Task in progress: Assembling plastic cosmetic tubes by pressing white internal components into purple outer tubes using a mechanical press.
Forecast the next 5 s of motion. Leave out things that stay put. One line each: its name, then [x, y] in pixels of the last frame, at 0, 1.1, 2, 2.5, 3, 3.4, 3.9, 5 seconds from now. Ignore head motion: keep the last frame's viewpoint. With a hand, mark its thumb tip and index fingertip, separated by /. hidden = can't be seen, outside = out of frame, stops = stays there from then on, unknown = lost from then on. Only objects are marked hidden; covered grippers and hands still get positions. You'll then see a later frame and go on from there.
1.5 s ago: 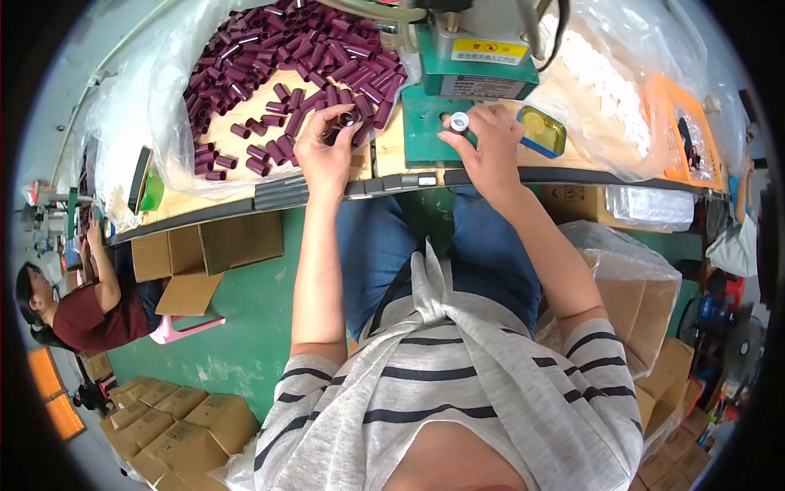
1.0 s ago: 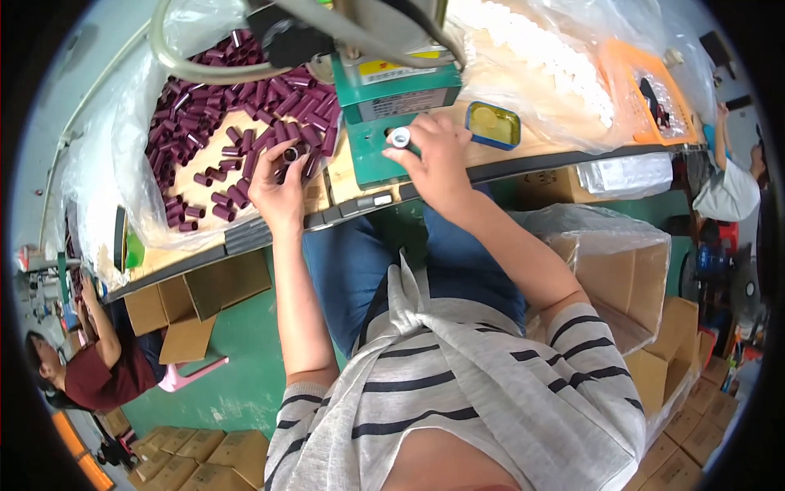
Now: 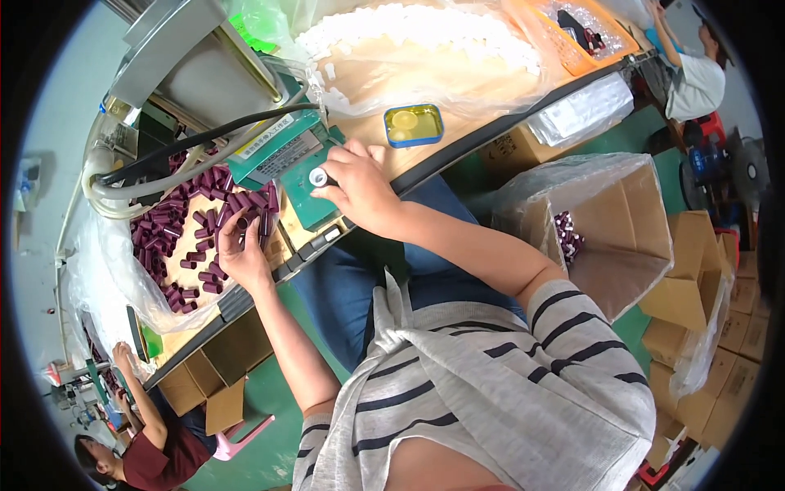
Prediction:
purple outer tube: [242, 226] [240, 228] [244, 222] [244, 222] [256, 216] [270, 219] [313, 227] [327, 176]
left hand: [255, 220]/[243, 211] [253, 223]/[239, 215] [258, 217]/[244, 209] [259, 216]/[244, 209] [271, 212]/[254, 201] [282, 222]/[262, 214] [310, 240]/[306, 219] [287, 215]/[283, 209]
right hand: [317, 195]/[325, 181] [361, 89]/[362, 79] [335, 173]/[335, 166] [334, 186]/[335, 174] [336, 184]/[341, 176] [336, 185]/[337, 177] [329, 235]/[313, 201] [336, 186]/[327, 172]

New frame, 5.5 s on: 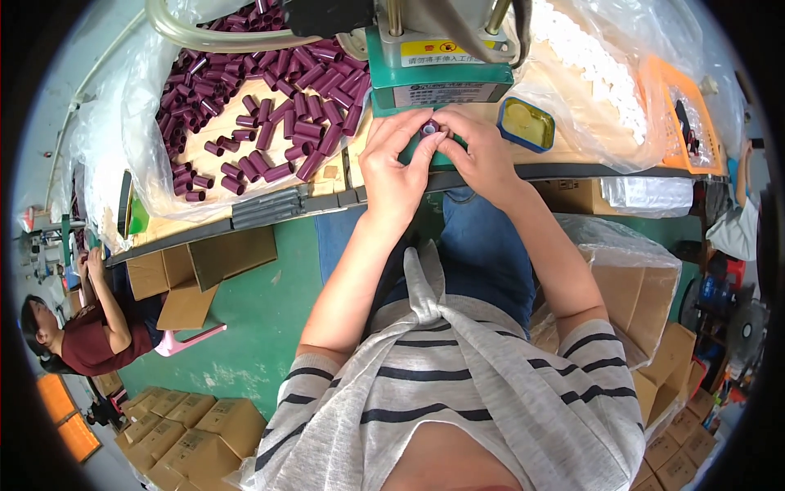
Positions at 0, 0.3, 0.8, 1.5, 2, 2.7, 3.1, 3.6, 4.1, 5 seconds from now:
white plastic insert: hidden hidden hidden [536, 111] [506, 110] [432, 126] stops
purple outer tube: [297, 152] [297, 152] [297, 148] [297, 143] stops
left hand: [439, 139]/[431, 115] [444, 134]/[440, 112] [367, 131]/[342, 101] [316, 133]/[296, 131] [319, 136]/[298, 129] [319, 137]/[298, 131] [318, 128]/[296, 124] [316, 130]/[297, 124] [316, 131]/[296, 127] [306, 137]/[294, 120]
right hand: [436, 140]/[431, 124] [441, 140]/[437, 120] [576, 85]/[584, 83] [543, 113]/[542, 100] [510, 117]/[507, 97] [440, 137]/[427, 113] [509, 150]/[503, 131] [518, 156]/[511, 143] [418, 138]/[428, 118] [410, 137]/[432, 134]

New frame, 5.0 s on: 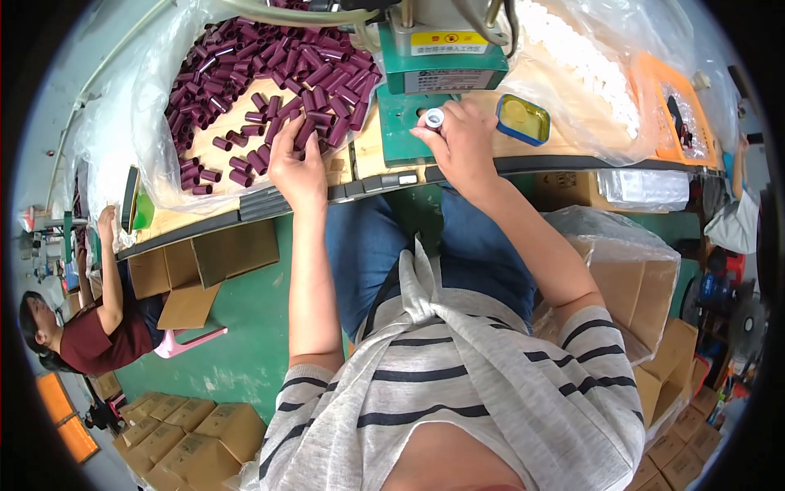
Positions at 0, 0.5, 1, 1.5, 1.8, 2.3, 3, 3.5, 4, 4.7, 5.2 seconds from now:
right hand: [413, 131]/[433, 129] [411, 131]/[424, 129] [409, 133]/[425, 129] [406, 130]/[422, 126] [406, 130]/[422, 125] [403, 130]/[421, 124] [619, 266]/[610, 259] [467, 47]/[469, 42] [467, 96]/[467, 83] [436, 132]/[426, 122] [436, 141]/[427, 119]

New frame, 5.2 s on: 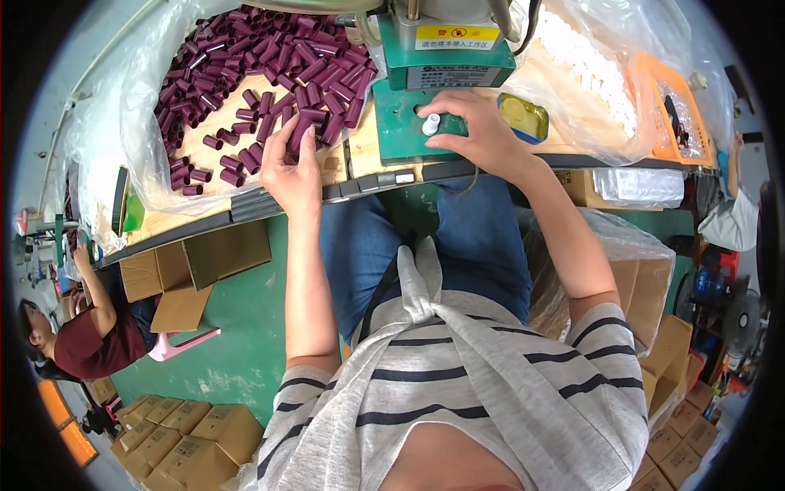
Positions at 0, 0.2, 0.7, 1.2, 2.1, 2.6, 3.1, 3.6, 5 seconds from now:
purple outer tube: [298, 135] [297, 136] [298, 135] [298, 135] [300, 134] [341, 148] [414, 179] [440, 110] [424, 118]
left hand: [309, 130]/[296, 118] [310, 130]/[296, 117] [310, 129]/[296, 116] [310, 129]/[297, 117] [311, 130]/[298, 117] [343, 164]/[333, 128] [397, 195]/[392, 161] [391, 145]/[382, 124] [420, 133]/[416, 97]
right hand: [434, 139]/[425, 115] [433, 137]/[430, 119] [440, 126]/[433, 117] [438, 139]/[426, 117] [428, 130]/[430, 118] [429, 130]/[432, 124] [418, 198]/[422, 154] [439, 121]/[435, 101] [426, 126]/[419, 110]

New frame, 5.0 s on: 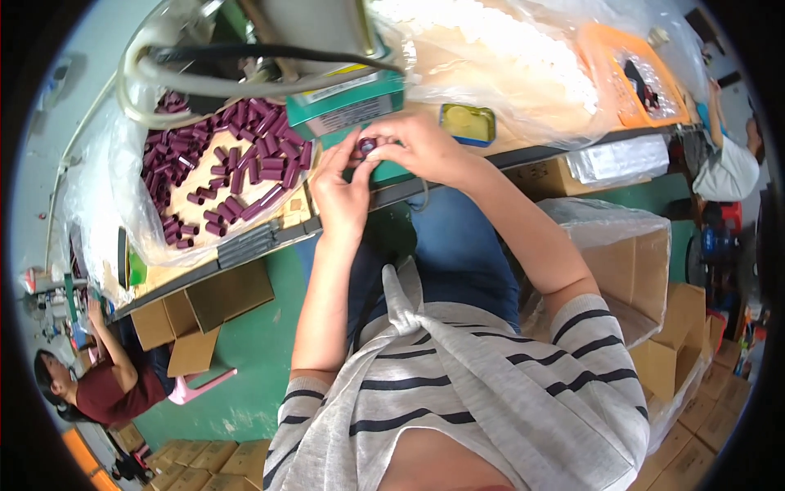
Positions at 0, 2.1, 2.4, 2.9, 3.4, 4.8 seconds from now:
white plastic insert: hidden hidden [504, 80] [458, 124] [393, 128] [376, 133]
left hand: [371, 161]/[359, 128] [309, 160]/[302, 148] [308, 162]/[302, 150] [310, 162]/[303, 149] [312, 163]/[306, 150] [313, 156]/[309, 144]
right hand: [371, 155]/[363, 141] [550, 71]/[553, 63] [501, 90]/[500, 75] [461, 127]/[455, 116] [397, 135]/[401, 119] [481, 161]/[473, 149]

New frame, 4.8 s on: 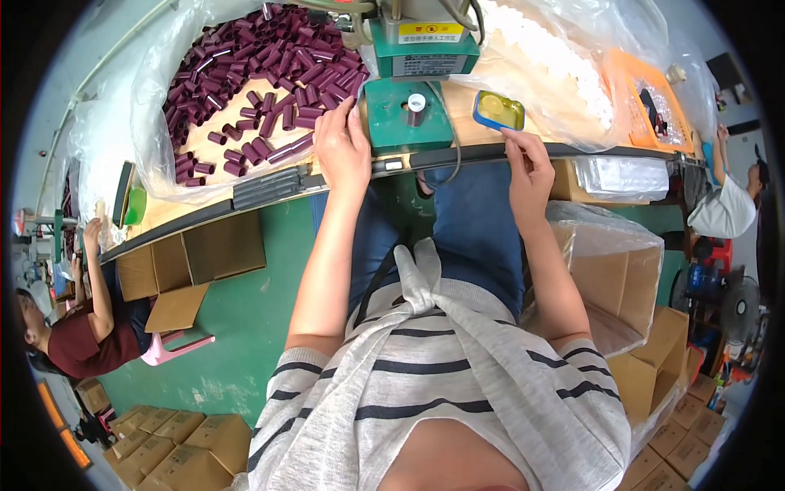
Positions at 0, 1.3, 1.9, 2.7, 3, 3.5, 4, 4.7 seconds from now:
purple outer tube: [415, 115] [414, 113] [415, 112] [408, 115] [421, 103] [607, 248] hidden hidden
purple outer tube: [302, 142] [302, 142] [305, 142] [296, 145] [298, 144] [296, 131] [306, 132] [310, 129]
left hand: [352, 111]/[349, 100] [350, 118]/[347, 106] [310, 150]/[302, 134] [305, 148]/[294, 138] [307, 147]/[296, 137] [306, 129]/[295, 123] [313, 131]/[300, 122] [318, 131]/[307, 121]
right hand: [508, 143]/[502, 132] [401, 121]/[407, 117] [399, 121]/[412, 118] [395, 122]/[408, 118] [404, 110]/[416, 109] [615, 238]/[605, 232] [460, 58]/[463, 50] [427, 100]/[417, 97]

